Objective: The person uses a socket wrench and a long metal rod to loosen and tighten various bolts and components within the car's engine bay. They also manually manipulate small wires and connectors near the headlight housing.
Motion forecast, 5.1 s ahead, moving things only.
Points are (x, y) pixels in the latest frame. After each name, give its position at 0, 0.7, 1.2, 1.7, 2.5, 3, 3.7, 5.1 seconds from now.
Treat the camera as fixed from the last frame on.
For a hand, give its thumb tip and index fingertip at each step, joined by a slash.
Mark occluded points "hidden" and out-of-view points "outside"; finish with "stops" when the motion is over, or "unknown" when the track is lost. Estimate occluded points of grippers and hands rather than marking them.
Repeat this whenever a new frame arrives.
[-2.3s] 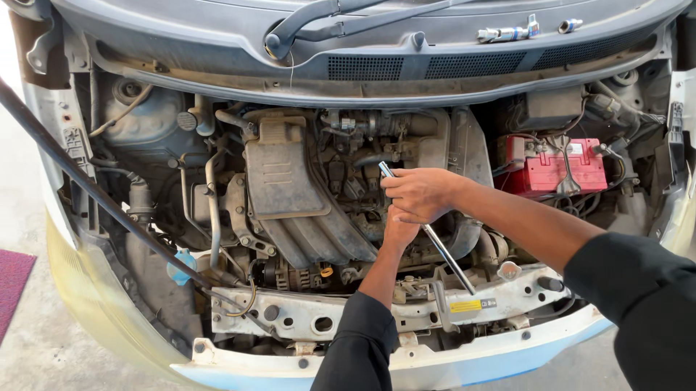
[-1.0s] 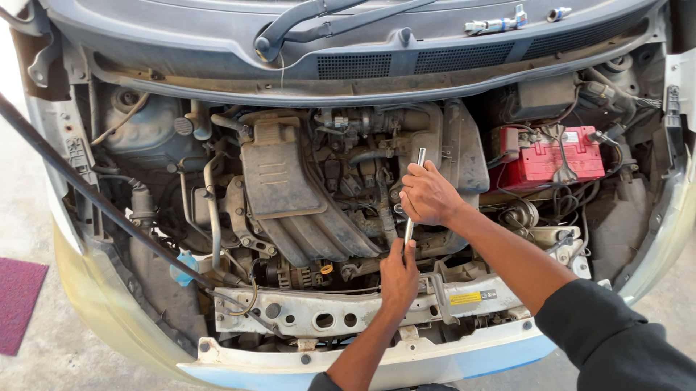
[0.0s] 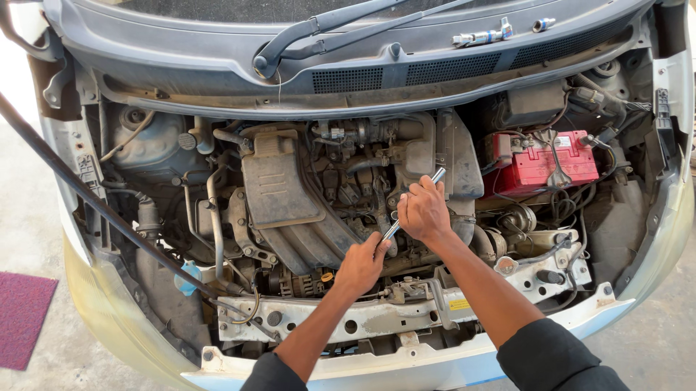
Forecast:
chrome T-handle socket wrench: (408, 212) (402, 216) (389, 226) (395, 220) (416, 218) (420, 220) (421, 215) (421, 207)
left hand: (388, 240)/(380, 245) (379, 232)/(367, 234) (376, 234)/(367, 228) (421, 212)/(412, 210) (420, 213)/(413, 214) (420, 210)/(417, 208) (423, 211)/(418, 212) (426, 201)/(421, 202)
right hand: (402, 196)/(409, 209) (411, 196)/(412, 212) (384, 231)/(396, 217) (391, 230)/(389, 209) (417, 223)/(415, 201) (408, 209)/(425, 205) (413, 176)/(421, 184) (414, 203)/(393, 180)

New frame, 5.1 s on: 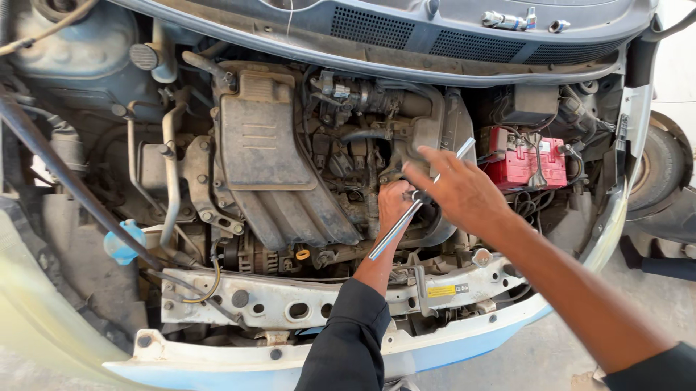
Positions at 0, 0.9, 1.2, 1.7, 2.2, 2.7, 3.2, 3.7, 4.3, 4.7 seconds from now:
chrome T-handle socket wrench: (422, 198) (419, 204) (422, 199) (421, 205) (417, 197) (500, 253) (500, 254) (407, 176) (403, 172) (401, 168)
left hand: (414, 193)/(409, 193) (416, 197)/(410, 195) (413, 197)/(410, 195) (415, 194)/(406, 200) (414, 198)/(408, 199) (479, 220)/(463, 224) (465, 229)/(452, 246) (396, 169)/(391, 170) (390, 170)/(387, 170) (392, 169)/(388, 177)
right hand: (434, 193)/(416, 165) (424, 217)/(426, 190) (437, 200)/(439, 168) (429, 199)/(440, 176) (411, 204)/(428, 192) (495, 255)/(505, 247) (488, 261)/(490, 244) (415, 187)/(412, 169) (434, 176)/(406, 177) (409, 180)/(410, 152)

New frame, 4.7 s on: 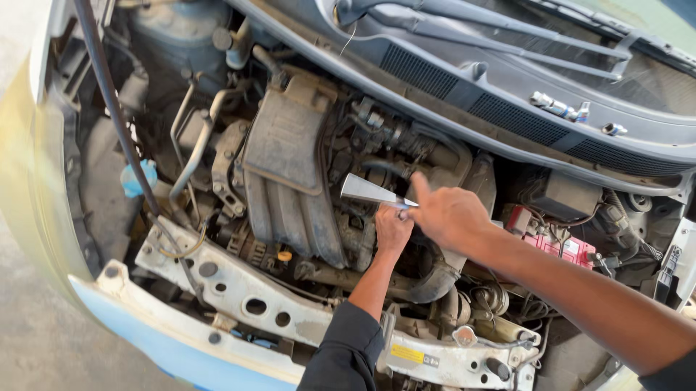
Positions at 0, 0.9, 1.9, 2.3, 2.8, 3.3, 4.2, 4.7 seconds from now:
chrome T-handle socket wrench: (413, 206) (425, 214) (423, 227) (417, 219) (417, 220) (421, 226) outside outside
left hand: (409, 207)/(402, 213) (412, 212)/(405, 216) (418, 211)/(408, 216) (417, 211)/(406, 217) (419, 215)/(408, 218) (423, 222)/(416, 222) (406, 389)/(404, 378) outside
right hand: (410, 217)/(422, 192) (437, 215)/(412, 198) (425, 221)/(426, 191) (420, 226)/(422, 209) (427, 223)/(422, 189) (419, 227)/(421, 189) outside outside

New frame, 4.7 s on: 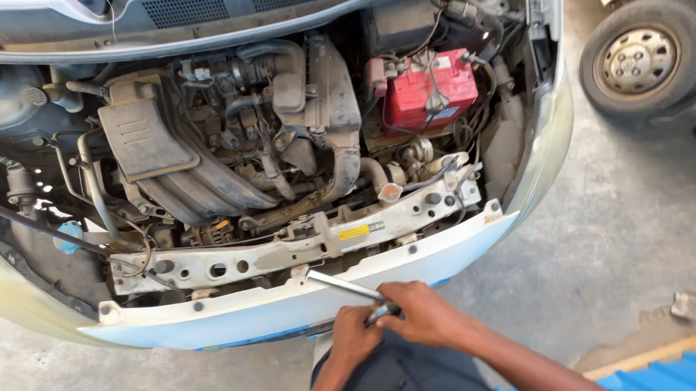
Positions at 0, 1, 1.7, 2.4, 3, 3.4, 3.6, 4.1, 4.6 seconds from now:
chrome T-handle socket wrench: (389, 306) (506, 201) (469, 182) (461, 184) (481, 181) (477, 177) (485, 190) (481, 185) (488, 197)
left hand: (382, 321)/(380, 315) (475, 221)/(469, 205) (453, 197)/(442, 189) (457, 182)/(456, 183) (467, 179)/(465, 180) (466, 180)/(464, 181) (469, 181)/(464, 183) (469, 177)/(464, 182) (470, 179)/(462, 188)
right hand: (382, 323)/(385, 302) (506, 213)/(513, 203) (480, 190)/(477, 178) (497, 183)/(466, 171) (499, 176)/(474, 155) (499, 176)/(475, 157) (498, 173)/(477, 158) (500, 175)/(473, 165) (494, 201)/(484, 178)

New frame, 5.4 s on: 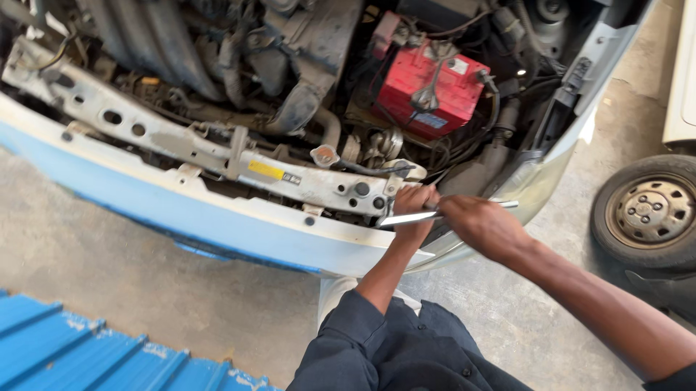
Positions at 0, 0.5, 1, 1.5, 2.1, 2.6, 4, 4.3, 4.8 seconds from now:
chrome T-handle socket wrench: (444, 212) (441, 218) (438, 199) (437, 200) (440, 200) (431, 198) (431, 199) (435, 205) (455, 206)
left hand: (438, 195)/(428, 205) (433, 185)/(429, 197) (428, 182)/(419, 193) (427, 185)/(419, 195) (425, 188)/(420, 194) (426, 187)/(418, 195) (427, 195)/(419, 195) (426, 190)/(417, 197) (443, 200)/(443, 196)
right hand: (451, 220)/(443, 210) (448, 223)/(438, 211) (434, 186)/(447, 170) (445, 195)/(435, 183) (445, 187)/(455, 168) (441, 200)/(440, 178) (452, 205)/(428, 189) (447, 198)/(463, 195) (460, 216)/(443, 201)

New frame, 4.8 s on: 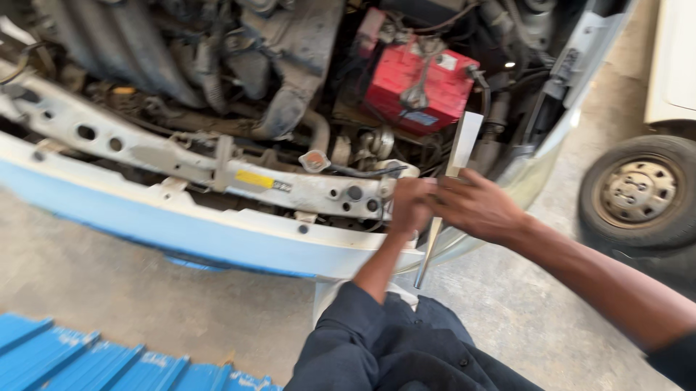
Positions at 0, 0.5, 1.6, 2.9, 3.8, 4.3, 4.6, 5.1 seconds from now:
chrome T-handle socket wrench: (444, 200) (463, 217) (451, 200) (450, 204) (451, 193) (443, 203) (474, 263) (324, 322)
left hand: (432, 194)/(431, 190) (459, 196)/(453, 204) (440, 201)/(437, 197) (442, 202)/(436, 201) (437, 200)/(433, 197) (432, 207)/(432, 198) (436, 239)/(436, 235) (294, 340)/(295, 331)
right hand: (450, 211)/(432, 197) (469, 221)/(452, 208) (472, 220)/(461, 172) (449, 227)/(434, 197) (470, 217)/(483, 173) (498, 205)/(499, 168) (451, 286)/(449, 257) (319, 327)/(326, 307)

